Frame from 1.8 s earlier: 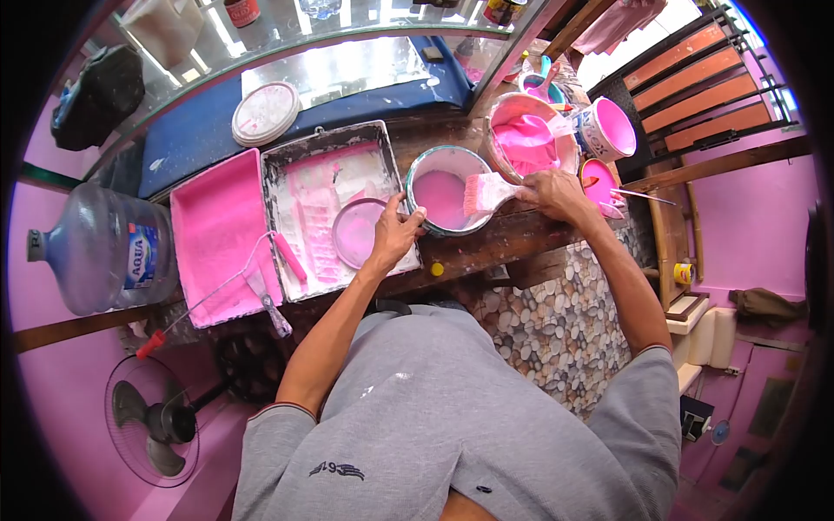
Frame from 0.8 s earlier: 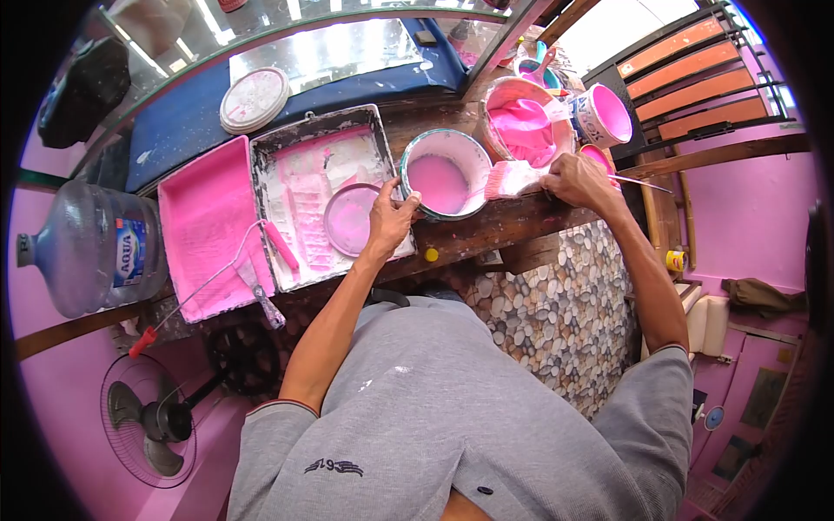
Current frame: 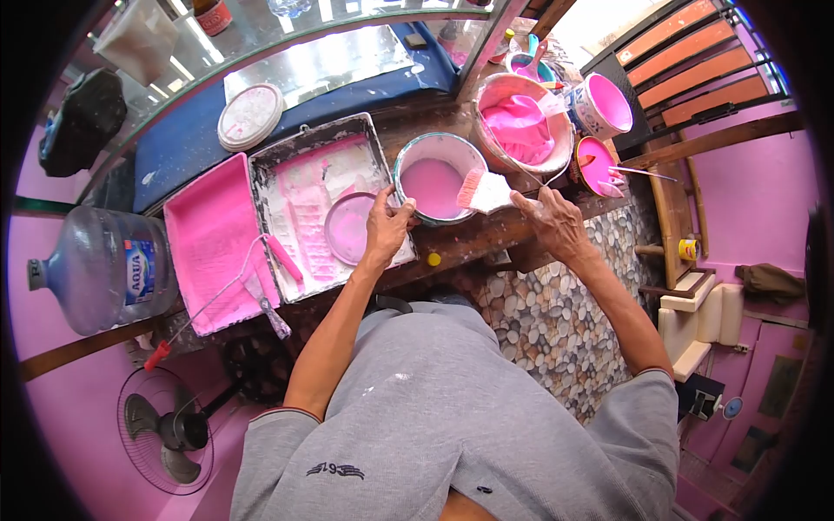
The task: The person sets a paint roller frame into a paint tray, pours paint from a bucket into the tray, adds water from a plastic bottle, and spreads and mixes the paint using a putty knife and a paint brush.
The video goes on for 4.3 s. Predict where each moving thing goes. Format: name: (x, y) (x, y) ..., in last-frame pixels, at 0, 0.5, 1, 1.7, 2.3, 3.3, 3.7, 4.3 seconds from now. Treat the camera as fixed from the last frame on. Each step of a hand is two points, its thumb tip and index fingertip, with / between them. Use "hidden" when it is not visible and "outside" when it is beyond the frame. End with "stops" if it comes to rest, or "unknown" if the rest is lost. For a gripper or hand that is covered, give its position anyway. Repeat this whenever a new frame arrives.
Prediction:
white paint brush: (493, 194) (505, 195) (534, 185) (563, 218) (500, 206) (506, 214) (540, 192) (545, 238)
right hand: (540, 212)/(516, 191) (550, 207)/(532, 190) (558, 204)/(554, 206) (575, 239)/(575, 243) (537, 226)/(527, 207) (537, 233)/(533, 248) (562, 231)/(563, 216) (567, 256)/(563, 243)

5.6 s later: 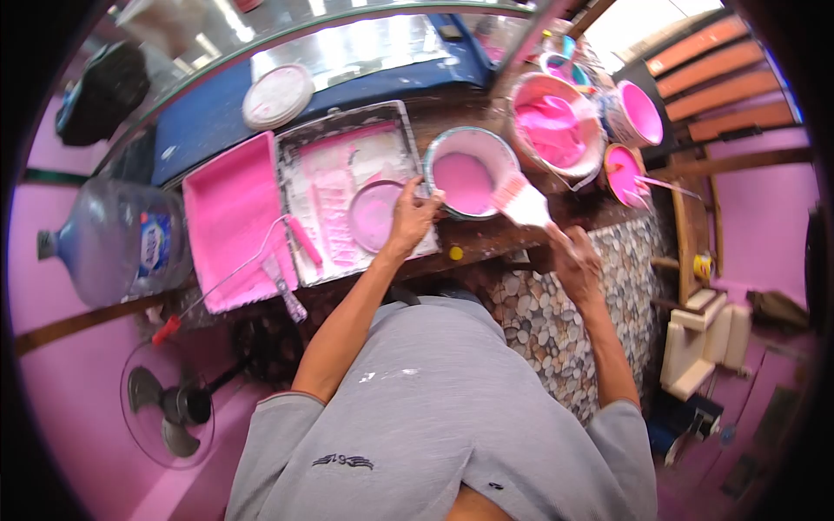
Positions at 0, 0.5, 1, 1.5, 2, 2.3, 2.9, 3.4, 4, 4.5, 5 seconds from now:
white paint brush: (526, 207) (539, 185) (272, 278) (247, 313) (230, 325) (234, 328) (228, 300) (224, 296) (212, 296) stops
paint roller with red handle: (235, 274) (235, 274) (235, 274) (235, 274) (239, 282) (238, 285) (213, 297) (218, 298) (204, 307) (200, 315) (185, 322)
left hand: (443, 194)/(426, 177) (356, 245)/(359, 236) (197, 341)/(204, 331) (195, 331)/(183, 323) (196, 319)/(196, 320) (198, 323)/(202, 329) (198, 347)/(206, 356) (211, 348)/(218, 356) (207, 352)/(215, 361) (207, 346)/(217, 351) (191, 314)/(192, 308)
right hand: (558, 242)/(552, 224) (559, 231)/(558, 210) (293, 293)/(283, 280) (264, 324)/(260, 313) (244, 346)/(242, 335) (249, 353)/(247, 341) (243, 325)/(238, 318) (242, 337)/(254, 333) (214, 339)/(219, 338) (230, 338)/(237, 334) (291, 260)/(304, 270)

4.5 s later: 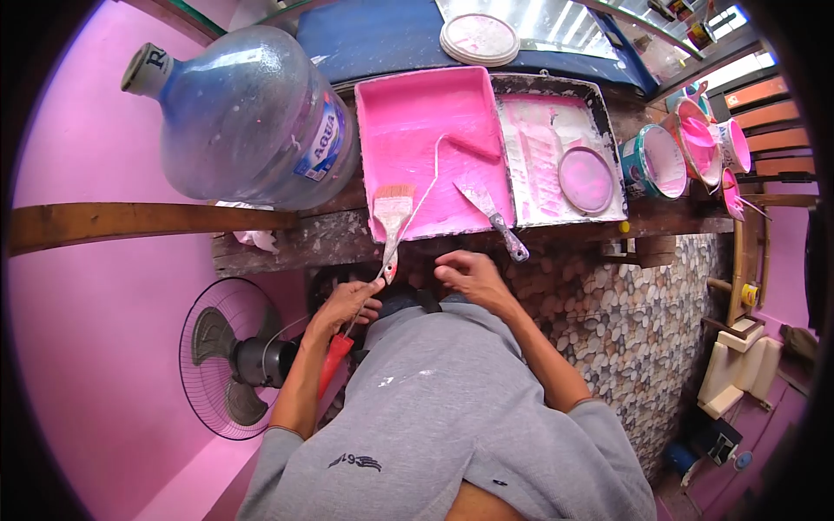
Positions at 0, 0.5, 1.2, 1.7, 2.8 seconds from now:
paint roller with red handle: (403, 234) (400, 235) (400, 235) (391, 245) (393, 250)
left hand: (379, 281)/(377, 292) (368, 235)/(354, 232) (410, 241)/(400, 247) (392, 225)/(388, 227) (377, 233)/(374, 222)
right hand: (440, 269)/(440, 267) (533, 193)/(528, 209) (513, 188)/(510, 192) (507, 190)/(508, 195) (499, 160)/(501, 171)

